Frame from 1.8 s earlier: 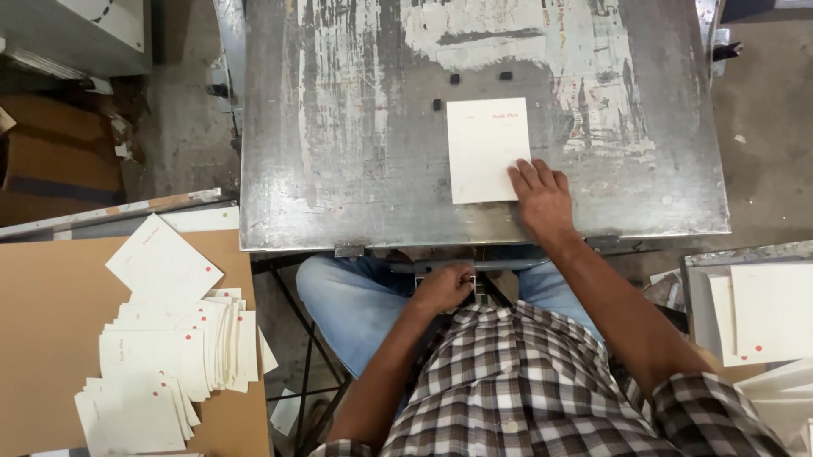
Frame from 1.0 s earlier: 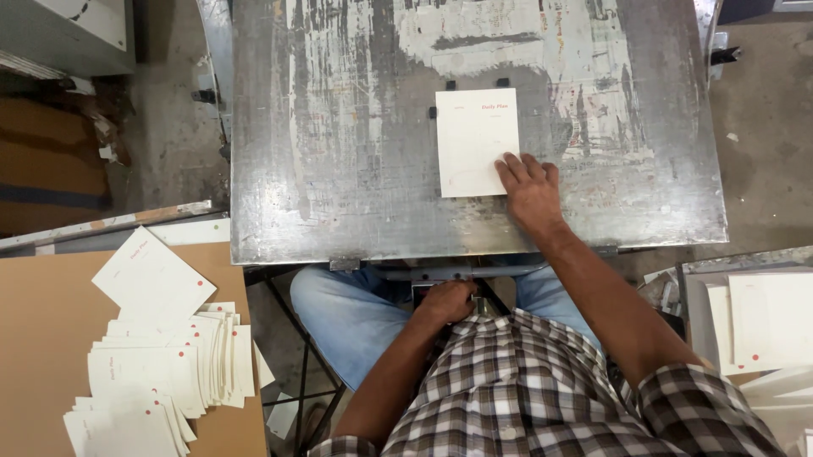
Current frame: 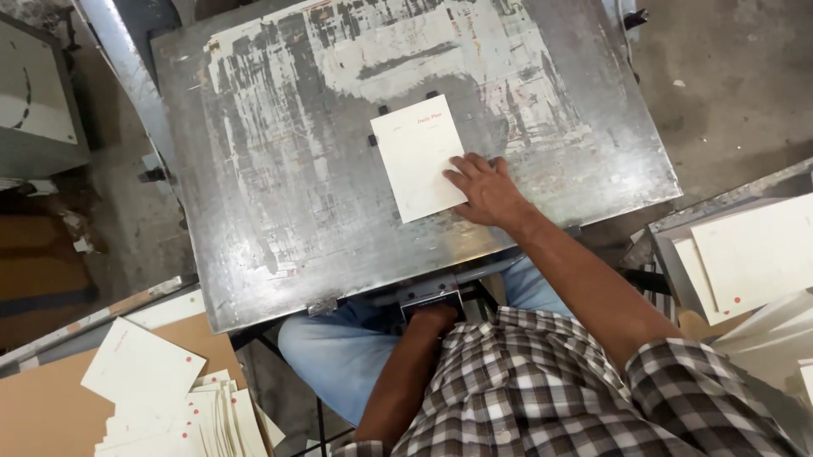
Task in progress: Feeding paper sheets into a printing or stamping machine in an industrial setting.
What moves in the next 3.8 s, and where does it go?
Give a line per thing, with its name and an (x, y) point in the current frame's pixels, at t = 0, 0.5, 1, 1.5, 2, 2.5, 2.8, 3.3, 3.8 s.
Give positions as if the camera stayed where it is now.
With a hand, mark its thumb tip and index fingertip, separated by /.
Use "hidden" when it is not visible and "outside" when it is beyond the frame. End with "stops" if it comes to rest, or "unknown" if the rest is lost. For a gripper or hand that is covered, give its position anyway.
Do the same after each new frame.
white printed paper sheet: (422, 157) (421, 157) (423, 154) (423, 152) (167, 451) stops
left hand: (453, 329)/(454, 322) (451, 327)/(452, 326) (464, 323)/(462, 319) (473, 326)/(473, 318) (439, 310)/(438, 301) (429, 312)/(432, 298) (415, 317)/(417, 300) (429, 308)/(431, 291) (428, 219)/(425, 201)
right hand: (455, 211)/(451, 171) (460, 210)/(451, 175) (446, 207)/(449, 162) (428, 180)/(440, 141) (557, 133)/(562, 110) (797, 233)/(811, 218) (789, 231)/(786, 225) (800, 244)/(803, 231) (672, 267)/(688, 226)

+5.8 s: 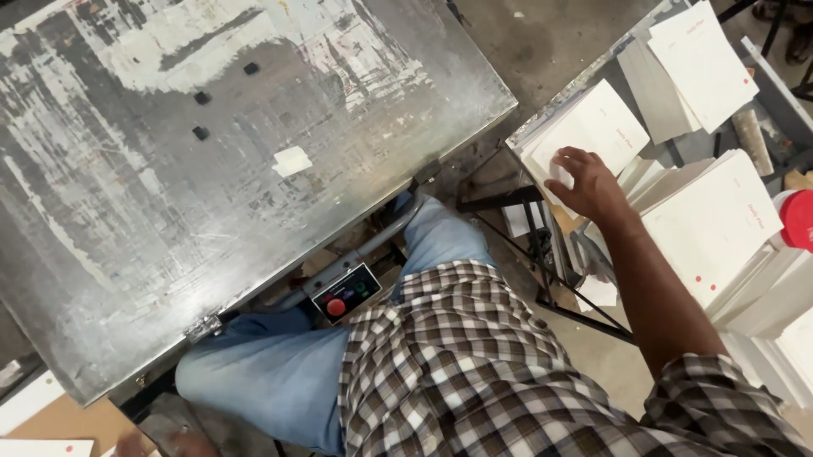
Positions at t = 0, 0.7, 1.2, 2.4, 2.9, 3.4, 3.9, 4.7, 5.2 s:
white printed paper sheet: (589, 137) (430, 172) (318, 228) hidden (306, 161) (292, 154) (294, 152) (300, 155) (261, 118)
left hand: (132, 422)/(101, 412) (414, 266)/(404, 233) (344, 252)/(349, 238) (394, 273)/(386, 263) (399, 282)/(392, 272) (399, 285)/(395, 276) (395, 282)/(393, 275) stops
right hand: (549, 185)/(556, 159) (508, 160)/(487, 149) (379, 220)/(348, 201) (334, 43)/outside (361, 184)/(331, 171) (348, 179)/(319, 166) (350, 183)/(318, 166) (314, 182)/(307, 147) (265, 135)/(256, 85)

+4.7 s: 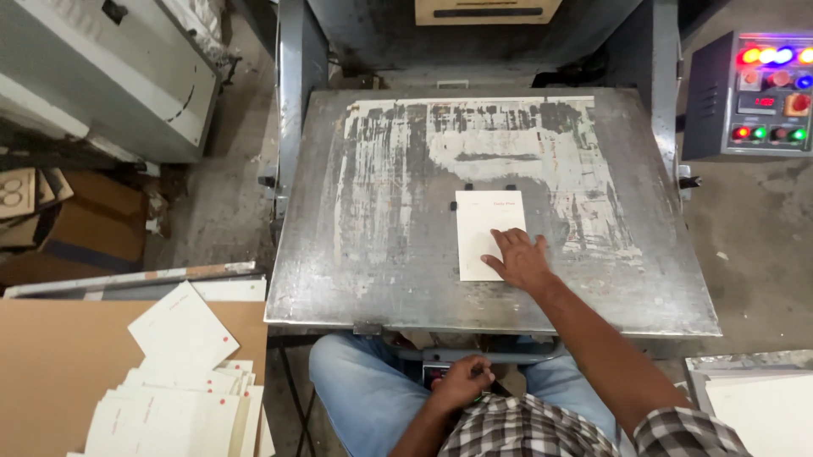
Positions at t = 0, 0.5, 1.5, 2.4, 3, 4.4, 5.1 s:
white printed paper sheet: (492, 234) (491, 196) hidden (511, 166) (494, 236) (172, 417) hidden
white printed paper sheet: (765, 413) (765, 413) (776, 409) (785, 411) outside (486, 239) (513, 205)
left hand: (493, 376)/(488, 366) (486, 375)/(485, 368) (472, 380)/(475, 364) (514, 277)/(515, 269) (490, 277)/(500, 261) (227, 440)/(195, 426) (399, 371)/(397, 352)
right hand: (485, 258)/(495, 231) (484, 207)/(498, 175) (709, 440)/(736, 430) (741, 452)/(735, 429) outside/(788, 447) (511, 286)/(492, 267) (522, 262)/(527, 241)

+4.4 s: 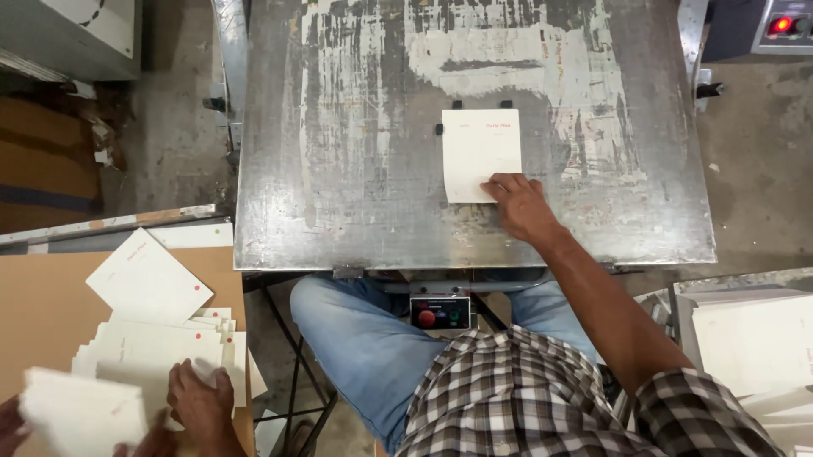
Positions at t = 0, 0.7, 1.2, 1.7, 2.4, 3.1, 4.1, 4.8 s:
white printed paper sheet: (481, 155) (504, 109) hidden hidden hidden (484, 188) (172, 373) (182, 371)
white printed paper sheet: (758, 343) (758, 343) (773, 327) (762, 327) outside (587, 157) (478, 162) (474, 163)
left hand: (223, 374)/(188, 363) (391, 300)/(388, 282) (448, 298)/(453, 284) (438, 298)/(445, 284) (490, 186)/(494, 173) (464, 233)/(469, 228) (220, 373)/(211, 371) (369, 404)/(367, 402)
right hand: (507, 206)/(487, 186) (522, 179)/(528, 155) (679, 352)/(735, 337) (700, 364)/(717, 344) (788, 363)/(785, 362) (610, 226)/(604, 204) (501, 208)/(486, 191) (467, 197)/(482, 162)

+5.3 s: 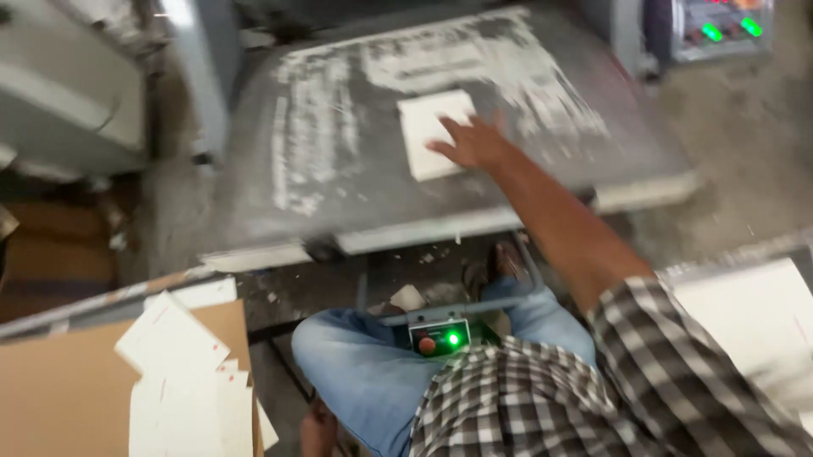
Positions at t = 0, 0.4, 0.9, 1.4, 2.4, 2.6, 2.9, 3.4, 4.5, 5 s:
white printed paper sheet: (441, 133) hidden hidden hidden (462, 181) (459, 192) (271, 236) (168, 427) (172, 432) hidden
white printed paper sheet: (750, 330) (750, 330) (750, 320) (739, 310) outside (742, 251) (489, 208) (456, 188) (452, 170) hidden
left hand: (325, 410)/(320, 399) (287, 345)/(283, 336) (362, 329)/(364, 319) (369, 326)/(370, 315) (460, 225)/(465, 210) (446, 221)/(456, 203) (262, 294)/(265, 262) (202, 452)/(199, 437) (323, 433)/(313, 415) unknown
right hand: (429, 145)/(442, 115) (514, 231)/(519, 210) (683, 356)/(717, 336) (687, 350)/(703, 327) outside/(804, 323) (732, 263)/(714, 282) (517, 253)/(500, 231) (486, 230)/(468, 212) (445, 200)/(456, 166) (516, 240)/(523, 221)

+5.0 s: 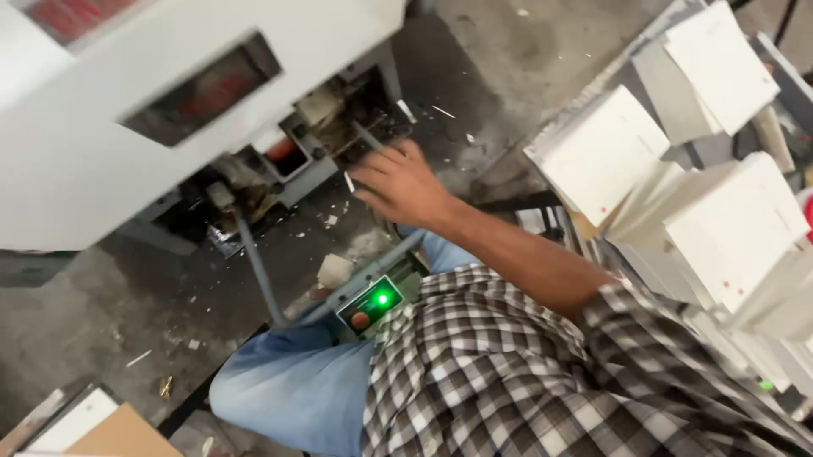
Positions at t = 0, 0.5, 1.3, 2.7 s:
white printed paper sheet: (603, 152) (599, 144) (601, 145) (311, 169)
right hand: (363, 193)/(358, 169) (560, 206)/(587, 164) (576, 200)/(581, 172) (367, 200)/(335, 187)

